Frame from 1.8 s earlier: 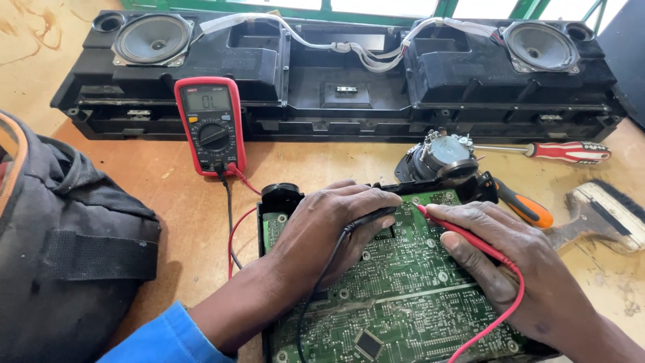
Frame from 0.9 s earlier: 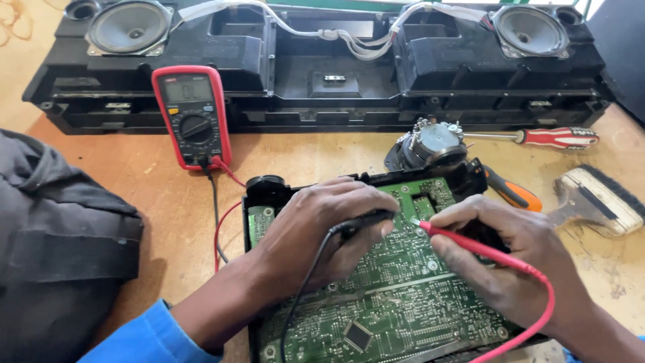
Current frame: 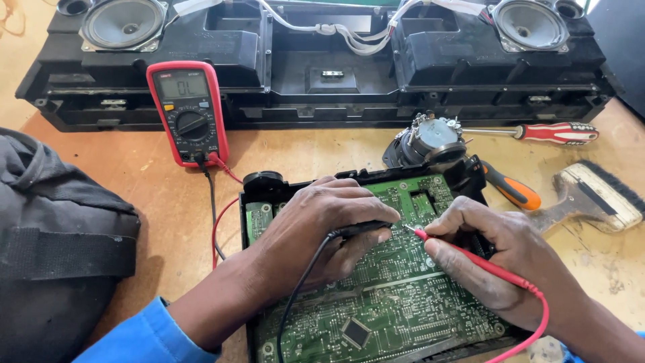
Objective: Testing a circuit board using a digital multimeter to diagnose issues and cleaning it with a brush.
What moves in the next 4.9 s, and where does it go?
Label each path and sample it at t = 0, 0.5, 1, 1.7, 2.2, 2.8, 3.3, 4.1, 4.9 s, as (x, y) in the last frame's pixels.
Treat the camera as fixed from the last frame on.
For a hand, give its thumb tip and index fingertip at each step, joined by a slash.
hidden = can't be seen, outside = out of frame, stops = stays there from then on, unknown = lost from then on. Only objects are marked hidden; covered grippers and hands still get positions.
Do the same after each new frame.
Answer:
red multimeter probe: (471, 258) (472, 259) (470, 259) (474, 259) (474, 256) (474, 255) (476, 255) (481, 239) (485, 247)
black multimeter probe: (363, 228) (364, 226) (364, 223) (368, 222) (369, 223) (369, 222) (371, 222) (372, 229) (383, 277)
left hand: (393, 232)/(400, 227) (395, 234)/(401, 224) (395, 233)/(401, 222) (397, 232)/(402, 219) (396, 232)/(403, 220) (397, 232)/(404, 221) (398, 232)/(404, 221) (400, 239)/(406, 225) (415, 289)/(409, 272)
right hand: (430, 245)/(434, 247) (431, 245)/(439, 249) (429, 246)/(427, 242) (431, 242)/(424, 240) (432, 239)/(424, 239) (432, 239)/(424, 239) (432, 238)/(425, 240) (433, 242)/(431, 227) (439, 254)/(427, 241)

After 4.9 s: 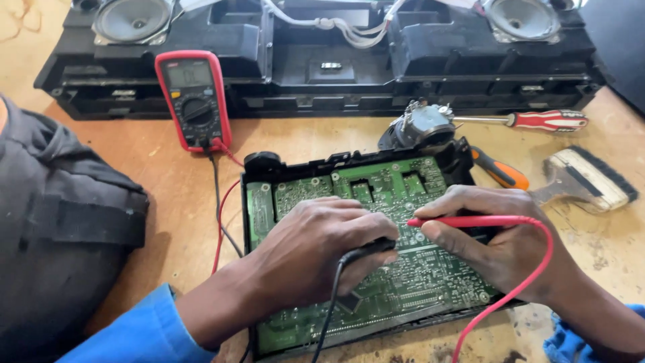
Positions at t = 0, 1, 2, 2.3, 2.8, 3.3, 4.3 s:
left hand: (399, 258)/(394, 243) (395, 257)/(388, 243) (396, 257)/(387, 242) (396, 255)/(386, 242) (395, 257)/(387, 244) (395, 254)/(379, 249) (391, 249)/(375, 244)
right hand: (425, 229)/(414, 219) (424, 230)/(421, 229) stops

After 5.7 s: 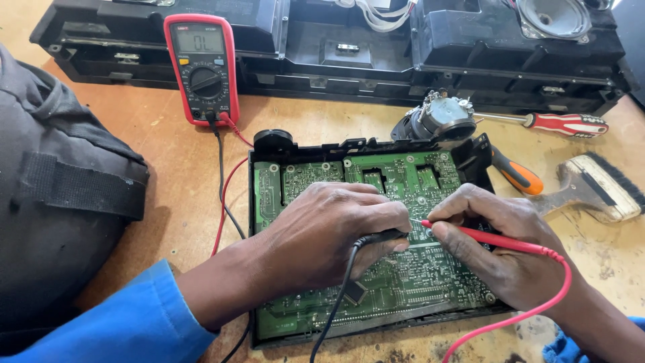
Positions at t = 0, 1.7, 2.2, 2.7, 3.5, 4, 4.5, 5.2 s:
red multimeter probe: (484, 237) hidden hidden (463, 229) (487, 248) (481, 252) (478, 252) (486, 250)
black multimeter probe: (382, 236) (417, 240) (409, 245) (395, 239) (383, 244) (390, 247) (392, 249) (386, 236)
left hand: (411, 248)/(391, 241) (406, 236)/(412, 237) (408, 240)/(428, 221) (407, 244)/(422, 227) (419, 242)/(400, 238) (418, 243)/(405, 238) (420, 245)/(404, 238) (417, 236)/(415, 232)

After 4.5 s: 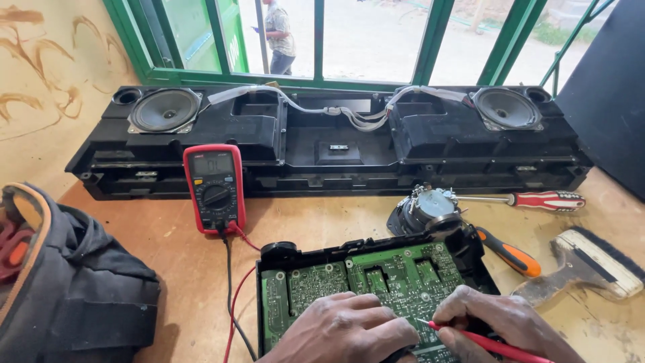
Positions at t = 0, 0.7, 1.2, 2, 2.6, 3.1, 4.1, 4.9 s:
red multimeter probe: (488, 344) (492, 348) (496, 345) (508, 337) (507, 349) (508, 355) (502, 342) (502, 344)
black multimeter probe: (397, 356) (388, 347) (387, 346) (388, 342) (388, 338) (388, 341) (394, 353) (392, 356)
left hand: (424, 351)/(407, 342) (417, 347)/(416, 338) (419, 345)/(407, 345) (419, 347)/(415, 333) (418, 341)/(414, 325) (419, 343)/(411, 335) (426, 360)/(425, 337) (429, 359)/(418, 348)
right hand: (440, 330)/(439, 329) (441, 336)/(436, 327) (444, 332)/(437, 325) (454, 323)/(450, 323) (448, 337)/(445, 336) (446, 341)/(446, 343) (448, 327)/(445, 326) (448, 330)/(447, 330)

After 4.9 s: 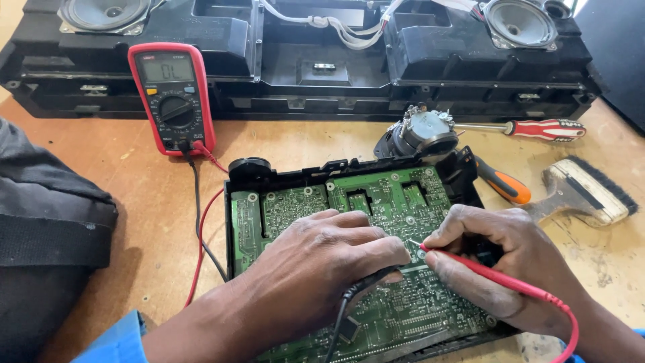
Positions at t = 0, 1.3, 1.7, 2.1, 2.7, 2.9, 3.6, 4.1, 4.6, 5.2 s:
red multimeter probe: (484, 270) (492, 279) (489, 280) (534, 232) (525, 198) (521, 208) (464, 263) (466, 289) stops
black multimeter probe: (370, 280) (373, 264) (371, 262) (374, 268) (372, 255) (355, 233) (323, 292) (338, 338) (334, 331) (338, 328)
left hand: (410, 283)/(399, 273) (407, 267)/(406, 253) (402, 262)/(408, 252) (406, 268)/(412, 249) (404, 264)/(404, 246) (391, 243)/(390, 233) (373, 321)/(374, 307) (380, 354)/(384, 352) (376, 349)/(380, 349) (376, 340)/(380, 348)
right hand: (430, 257)/(428, 258) (435, 264)/(436, 266) (437, 264)/(437, 265) (468, 215)/(476, 213) (469, 205)/(462, 194) (462, 218)/(457, 212) (431, 289)/(414, 279) (433, 315)/(420, 310) (429, 314)/(417, 312) (424, 317)/(420, 314)

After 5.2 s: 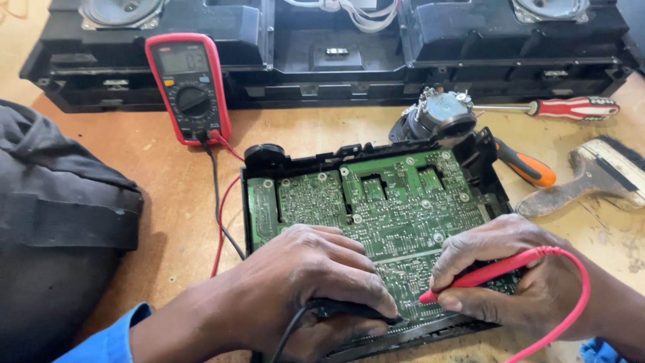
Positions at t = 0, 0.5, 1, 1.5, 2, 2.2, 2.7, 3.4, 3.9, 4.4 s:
red multimeter probe: (478, 276) (484, 240) (352, 244) (211, 135) (256, 148) (268, 155) (275, 152) (278, 155) (286, 154) (284, 159)
black multimeter probe: (350, 309) (340, 268) (245, 228) (204, 188) (255, 166) (263, 168) (281, 145) (281, 146) (291, 148) (288, 153)
wooden-handled paintbrush: (599, 177) (599, 177) (599, 177) (593, 178) (514, 199) (452, 216) (374, 297) (525, 220) (633, 216) outside
left hand: (386, 320)/(391, 328) (385, 295)/(391, 280) (304, 219)/(340, 222) (258, 123)/(233, 110) (301, 153)/(270, 147) (303, 161)/(268, 166) (300, 152)/(274, 155) (272, 159)/(274, 156) (280, 158)/(279, 157) (279, 158)/(277, 158)
right hand: (437, 301)/(433, 298) (465, 263)/(475, 279) (484, 214)/(469, 208) (562, 219)/(533, 186) unknown

